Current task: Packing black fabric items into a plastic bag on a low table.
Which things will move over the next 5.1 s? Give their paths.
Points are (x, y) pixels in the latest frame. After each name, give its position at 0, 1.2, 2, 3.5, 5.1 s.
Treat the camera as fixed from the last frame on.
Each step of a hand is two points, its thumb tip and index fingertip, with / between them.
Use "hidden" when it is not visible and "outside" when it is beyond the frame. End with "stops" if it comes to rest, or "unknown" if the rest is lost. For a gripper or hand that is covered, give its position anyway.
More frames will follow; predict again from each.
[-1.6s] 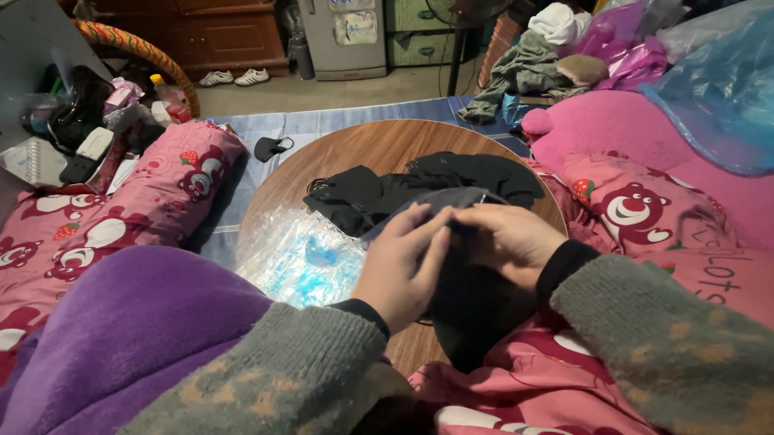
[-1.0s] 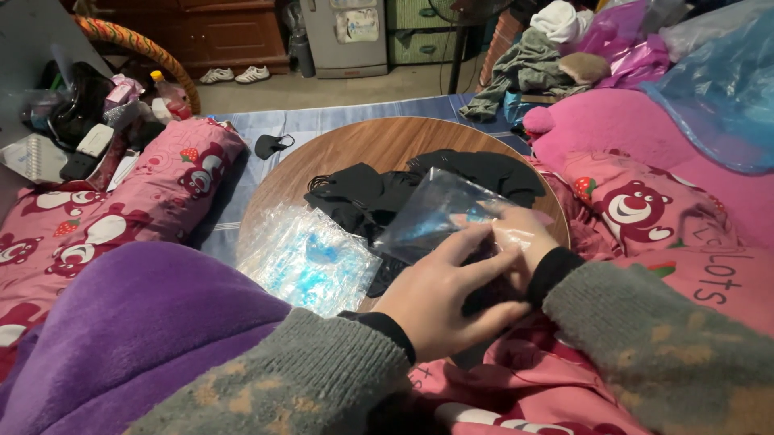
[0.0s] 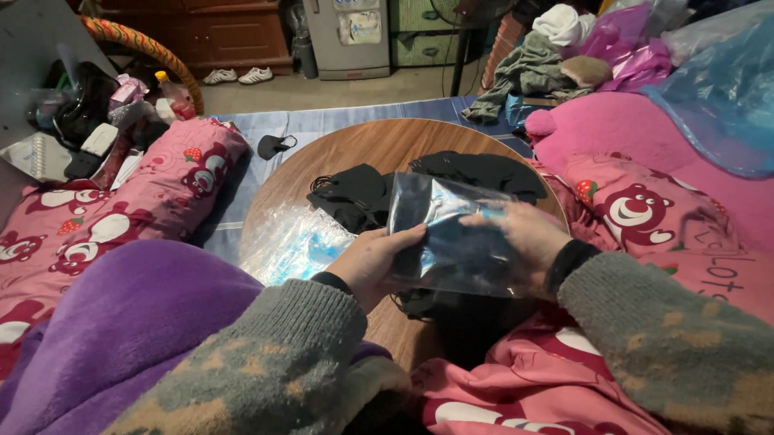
clear plastic bag: (457, 234) (457, 201) (435, 224) hidden hidden
bundle of black face masks: (450, 244) (454, 211) (435, 229) hidden hidden
left hand: (429, 227)/(426, 240) (433, 193)/(407, 217) (423, 235)/(416, 246) (429, 280)/(404, 292) (412, 288)/(396, 306)
right hand: (445, 236)/(450, 221) (487, 181)/(470, 188) (455, 195)/(447, 207) unknown

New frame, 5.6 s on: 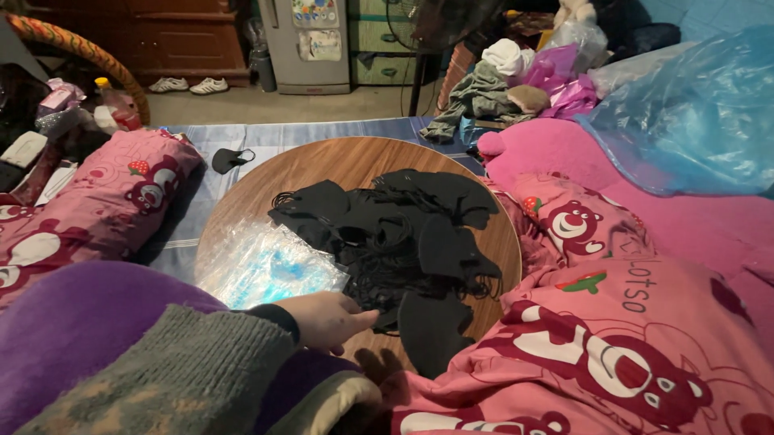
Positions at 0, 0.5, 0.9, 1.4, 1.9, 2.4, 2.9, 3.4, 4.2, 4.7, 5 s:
black face mask: (446, 247) (446, 247) (446, 247) (429, 254) (408, 245) (365, 263) (344, 259) (346, 261) (345, 260) (354, 266) (361, 263)
black face mask: hidden hidden hidden hidden hidden hidden (461, 254) (458, 260) (467, 207) (391, 255) (389, 257)
left hand: (380, 309)/(356, 330) (379, 320)/(360, 326) (381, 344)/(364, 350) (378, 341)/(363, 349) (389, 248)/(378, 269) (368, 246)/(374, 264) (352, 238)/(356, 257) (356, 244)/(356, 264) (354, 239)/(354, 261) (336, 196)/(376, 238) (369, 214)/(391, 245)

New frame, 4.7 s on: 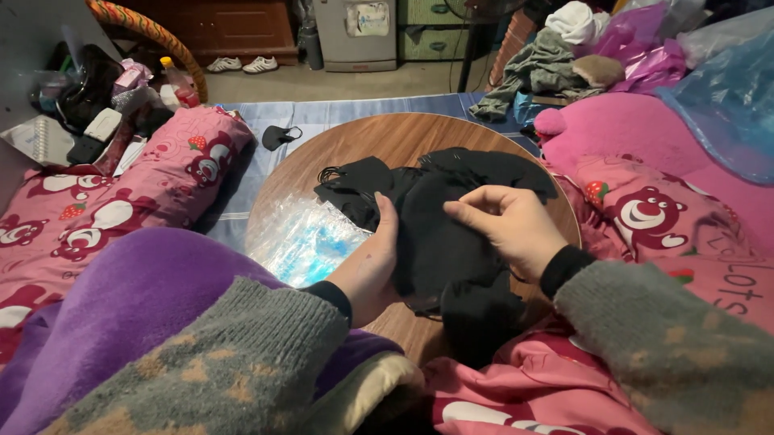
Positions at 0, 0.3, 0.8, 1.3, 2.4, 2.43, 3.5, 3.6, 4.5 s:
black face mask: (409, 248) (415, 245) (417, 245) (383, 222) (381, 226) (381, 226) (398, 228) (398, 229) (409, 238)
black face mask: hidden hidden hidden hidden (487, 233) (487, 232) (494, 224) (499, 212) (430, 234)
left hand: (389, 172)/(427, 219) (423, 193)/(442, 228) (436, 225)/(443, 239) (393, 208)/(397, 223) (378, 219)/(382, 231) (378, 219)/(383, 231) (408, 214)/(408, 226) (408, 214)/(409, 226) (391, 178)/(440, 217)
right hand: (447, 206)/(453, 207) (446, 208)/(451, 210) (440, 211)/(449, 212) (456, 229)/(462, 224) (517, 266)/(525, 271) (521, 251)/(527, 257) (510, 214)/(529, 209) (516, 193)/(534, 189) (442, 217)/(448, 202)

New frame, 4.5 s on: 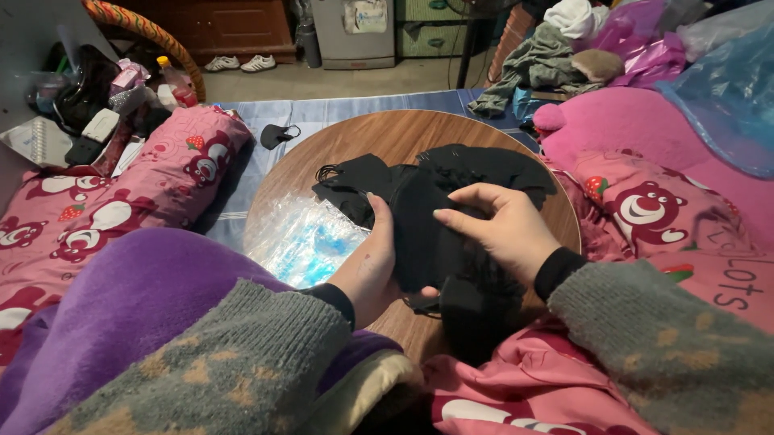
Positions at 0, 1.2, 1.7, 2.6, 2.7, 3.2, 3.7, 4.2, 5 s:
black face mask: (409, 237) (407, 241) (388, 227) (398, 232) (398, 232) (398, 233) (401, 235) (402, 235) (416, 243)
black face mask: hidden hidden (479, 229) (485, 226) (485, 223) (484, 221) (480, 201) (436, 233) (431, 240)
left hand: (389, 176)/(440, 215) (421, 199)/(426, 236) (388, 193)/(401, 221) (401, 199)/(407, 228) (402, 199)/(409, 227) (400, 200)/(408, 231) (402, 200)/(411, 232) (400, 187)/(426, 226) (432, 216)/(438, 240)
right hand: (441, 215)/(448, 201) (438, 241)/(440, 205) (478, 229)/(511, 214) (501, 230)/(518, 226) (506, 225)/(522, 221) (509, 215)/(525, 209) (504, 181)/(518, 172) (450, 213)/(455, 201) (440, 219)/(445, 195)

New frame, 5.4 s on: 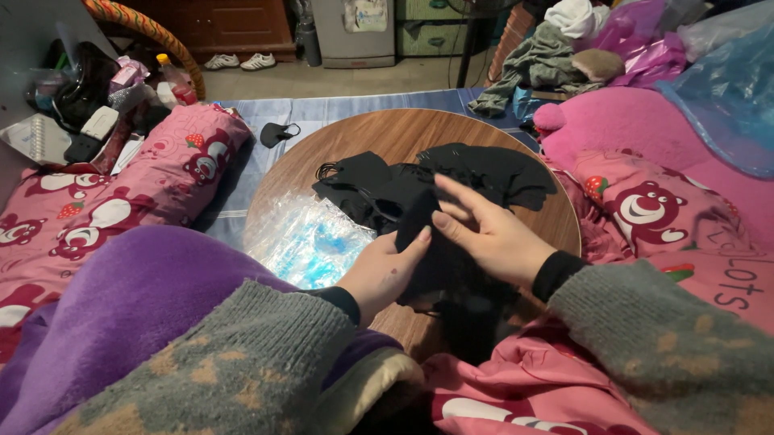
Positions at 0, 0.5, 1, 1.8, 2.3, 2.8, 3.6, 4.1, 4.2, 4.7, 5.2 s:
black face mask: (420, 239) (422, 250) (400, 228) (401, 234) (402, 234) (399, 234) (411, 237) (414, 240) (414, 240) (418, 236) (422, 245)
black face mask: hidden hidden hidden (474, 226) (478, 208) (451, 187) (429, 233) (426, 238) (426, 238) hidden hidden
left hand: (443, 230)/(439, 259) (442, 240)/(439, 266) (393, 196)/(402, 224) (403, 204)/(408, 230) (402, 204)/(406, 228) (404, 199)/(412, 229) (395, 169)/(429, 221) (440, 220)/(436, 237) (439, 221)/(436, 238) (434, 243)/(424, 256) (434, 246)/(430, 265)
right hand: (435, 216)/(430, 182) (420, 226)/(409, 197) (464, 232)/(462, 212) (487, 233)/(509, 216) (497, 199)/(510, 191) (474, 174)/(478, 167) (446, 216)/(445, 193) (440, 221)/(438, 193) (441, 222)/(439, 196) (426, 228)/(424, 179) (417, 234)/(410, 195)

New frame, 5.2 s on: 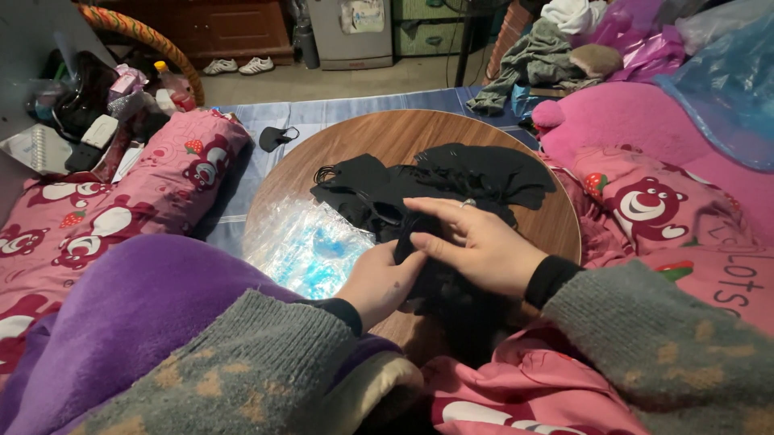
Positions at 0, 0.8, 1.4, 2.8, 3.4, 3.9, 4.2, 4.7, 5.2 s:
black face mask: (418, 249) (397, 227) (406, 228) (373, 224) (393, 240) (402, 243) (402, 243) (396, 238) (389, 232)
black face mask: hidden hidden hidden hidden hidden (481, 208) (483, 213) (479, 189) (426, 252)
left hand: (431, 249)/(427, 268) (391, 192)/(394, 222) (405, 206)/(407, 234) (365, 198)/(383, 220) (387, 218)/(405, 243) (398, 219)/(414, 252) (395, 217)/(413, 241) (386, 211)/(412, 235) (354, 192)/(404, 219)
right hand: (413, 238)/(406, 199) (453, 248)/(455, 224) (441, 215)/(445, 193) (465, 232)/(491, 256) (491, 190)/(491, 193) (499, 187)/(505, 192) (498, 207)/(516, 202) (506, 178)/(512, 169) (446, 228)/(449, 220)

